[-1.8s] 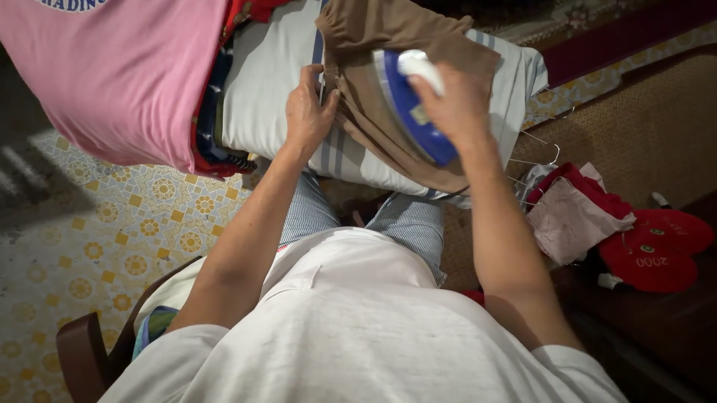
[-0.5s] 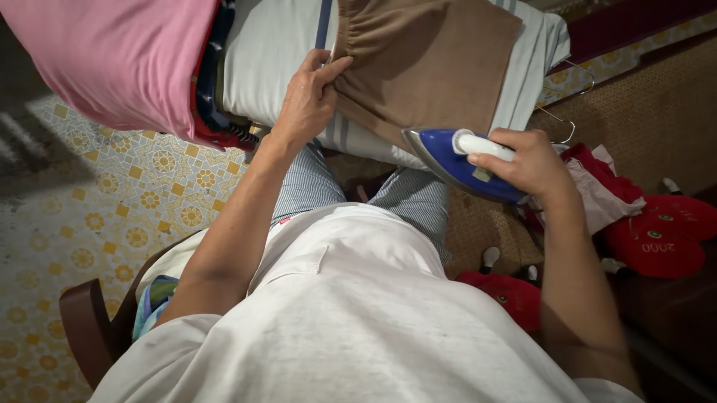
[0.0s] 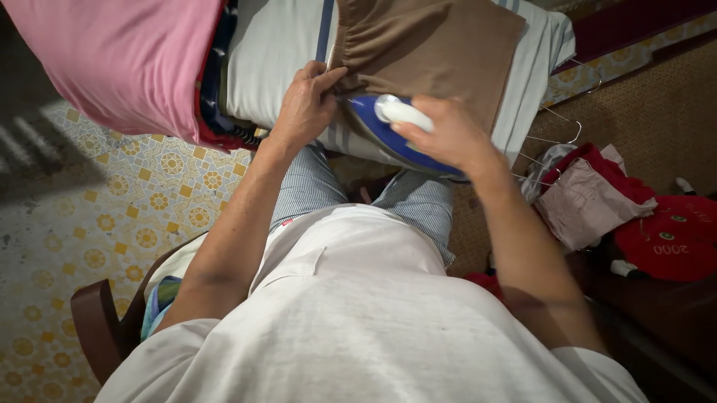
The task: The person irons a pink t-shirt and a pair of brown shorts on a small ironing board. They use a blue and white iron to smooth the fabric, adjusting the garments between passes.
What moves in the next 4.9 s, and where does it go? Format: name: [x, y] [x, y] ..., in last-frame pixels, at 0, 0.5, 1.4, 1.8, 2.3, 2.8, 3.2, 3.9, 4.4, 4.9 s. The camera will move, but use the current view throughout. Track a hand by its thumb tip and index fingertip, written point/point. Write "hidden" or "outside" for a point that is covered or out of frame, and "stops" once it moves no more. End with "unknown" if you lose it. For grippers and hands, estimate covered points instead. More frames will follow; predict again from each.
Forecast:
blue and white iron: [401, 132] [476, 143] [471, 95] [463, 76] [502, 76] [572, 132] [581, 129] [569, 131] [589, 135] [589, 135]
brown shorts: [428, 62] [425, 63] [414, 58] [409, 71] [419, 62] [445, 57] stops
left hand: [329, 97]/[344, 67] [331, 86]/[350, 53] [384, 120]/[393, 110] [381, 126]/[390, 115] [385, 121]/[394, 115] [411, 133]/[413, 126] [456, 139]/[459, 131] [460, 136]/[469, 128] [415, 86]/[423, 70] [404, 15]/[393, 11]
right hand: [398, 129]/[410, 117] [478, 127]/[490, 125] [469, 80]/[483, 76] [457, 53]/[475, 54] [509, 44]/[517, 56] [588, 98]/[586, 114] [603, 102]/[597, 116] [586, 108]/[586, 121] [507, 86]/[540, 68] [498, 29]/[498, 25]

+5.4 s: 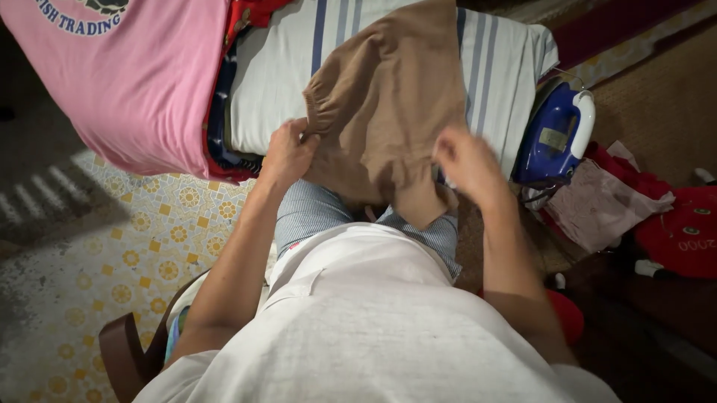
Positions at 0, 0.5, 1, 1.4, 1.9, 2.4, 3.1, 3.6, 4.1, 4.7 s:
blue and white iron: [556, 134] [556, 134] [556, 134] [556, 134] [556, 134] [556, 134] [556, 134] [551, 138] [576, 141] [483, 118]
brown shorts: [387, 112] [365, 160] [410, 112] [401, 107] [408, 99] [422, 94] [391, 87] [396, 86] [398, 83] [394, 93]
left hand: [318, 135]/[314, 124] [312, 189]/[315, 177] [337, 81]/[338, 67] [340, 67]/[358, 37] [372, 58]/[380, 24] [364, 17]/outside [442, 110]/[456, 74] [478, 141]/[485, 113] [481, 76]/[499, 61] [354, 86]/[321, 47]
right hand: [440, 148]/[443, 142] [412, 127]/[411, 105] [493, 87]/[507, 56] [489, 79]/[481, 57] [494, 40]/[491, 17] [493, 48]/[497, 10] [495, 138]/[513, 125] [558, 140]/[583, 134] [581, 141]/[592, 134] [486, 120]/[498, 112]

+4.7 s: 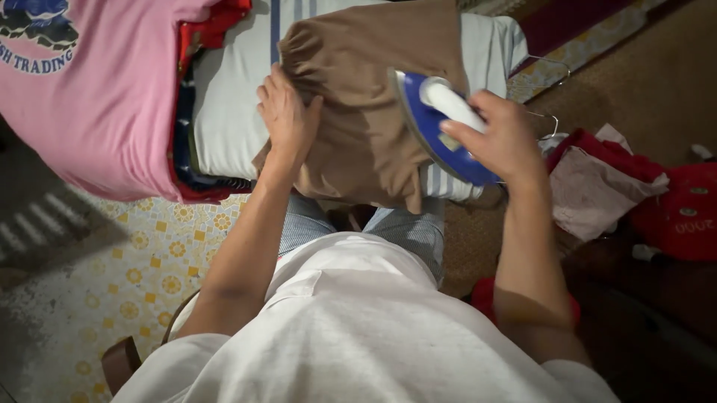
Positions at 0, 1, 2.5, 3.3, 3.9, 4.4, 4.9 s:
blue and white iron: [443, 125] [346, 116] [352, 88] [374, 79] [401, 107] [365, 71] [421, 77]
brown shorts: [364, 103] [374, 139] [346, 117] [345, 114] [350, 113] [344, 118] [351, 111]
left hand: [318, 103]/[280, 69] [282, 89]/[252, 47] [285, 96]/[275, 46] [286, 97]/[278, 42] [297, 96]/[289, 57] [293, 89]/[274, 41] [296, 92]/[275, 43]
right hand: [446, 128]/[459, 117] [339, 98]/[364, 97] [346, 63]/[370, 71] [372, 50]/[386, 61] [405, 72]/[418, 92] [367, 31]/[376, 45] [429, 36]/[433, 51]

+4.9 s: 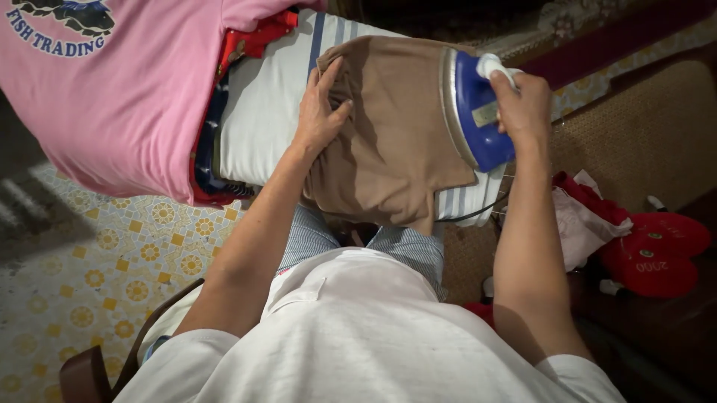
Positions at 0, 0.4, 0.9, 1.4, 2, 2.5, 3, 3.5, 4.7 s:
blue and white iron: [477, 109] [424, 87] [446, 128] [398, 118] [552, 170] [545, 159] [571, 173] stops
brown shorts: [390, 129] [390, 131] [389, 132] [393, 145] [463, 137] [489, 144] [474, 142] [435, 185] [400, 182]
left hand: [348, 105]/[338, 56] [350, 103]/[340, 52] [346, 102]/[340, 47] [346, 107]/[336, 53] [441, 148]/[473, 98] [463, 167]/[531, 112] [444, 177]/[511, 103] [426, 185]/[454, 129] [341, 194]/[349, 175]
right hand: [489, 72]/[487, 86] [421, 58]/[426, 63] [445, 107]/[455, 120] [395, 91]/[413, 99] [570, 147]/[570, 161] [560, 143]/[563, 152] [472, 172]/[482, 130] [435, 185]/[425, 171] [464, 168]/[459, 156]

